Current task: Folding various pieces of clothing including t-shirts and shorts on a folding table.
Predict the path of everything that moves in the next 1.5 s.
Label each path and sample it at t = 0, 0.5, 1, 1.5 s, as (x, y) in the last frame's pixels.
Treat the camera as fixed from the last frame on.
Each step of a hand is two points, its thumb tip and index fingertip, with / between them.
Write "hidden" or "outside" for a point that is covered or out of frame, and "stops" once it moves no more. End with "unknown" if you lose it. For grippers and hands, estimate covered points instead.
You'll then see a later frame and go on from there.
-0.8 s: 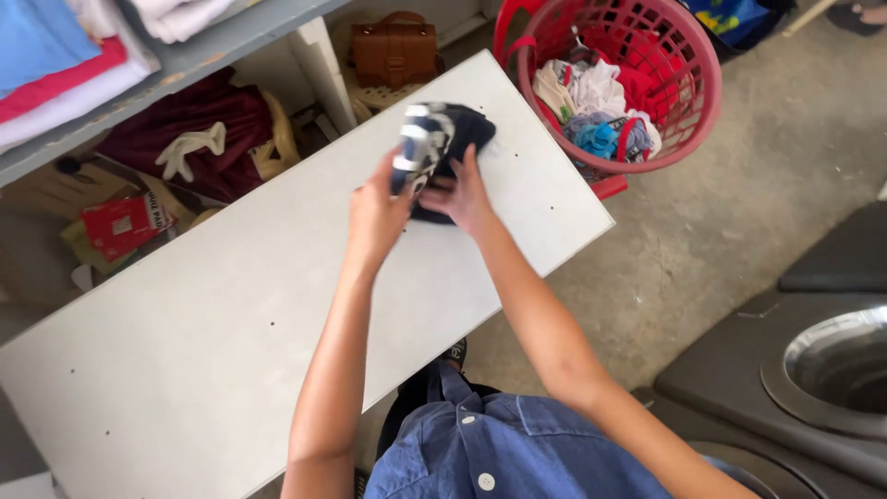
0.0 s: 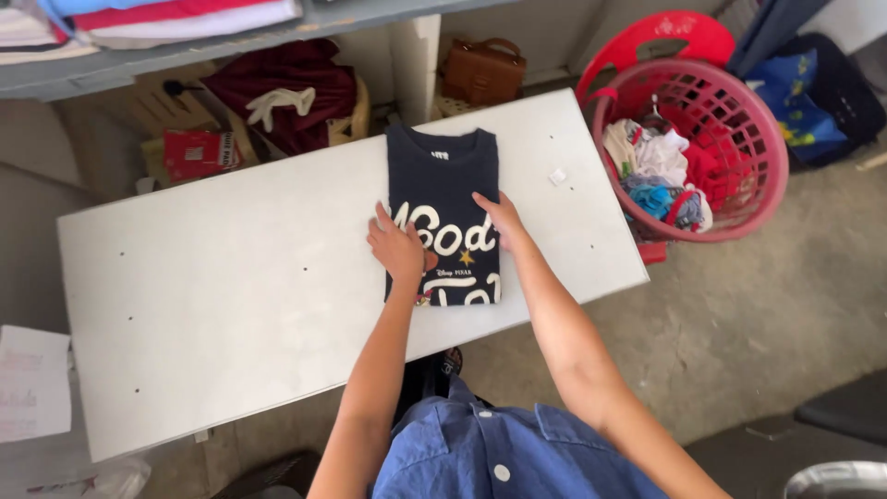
navy Woody print t-shirt: (443, 219) (337, 142) outside outside
left hand: (413, 224)/(383, 208) (256, 122)/(264, 101) outside outside
right hand: (469, 193)/(482, 190) (373, 91)/(380, 70) outside outside

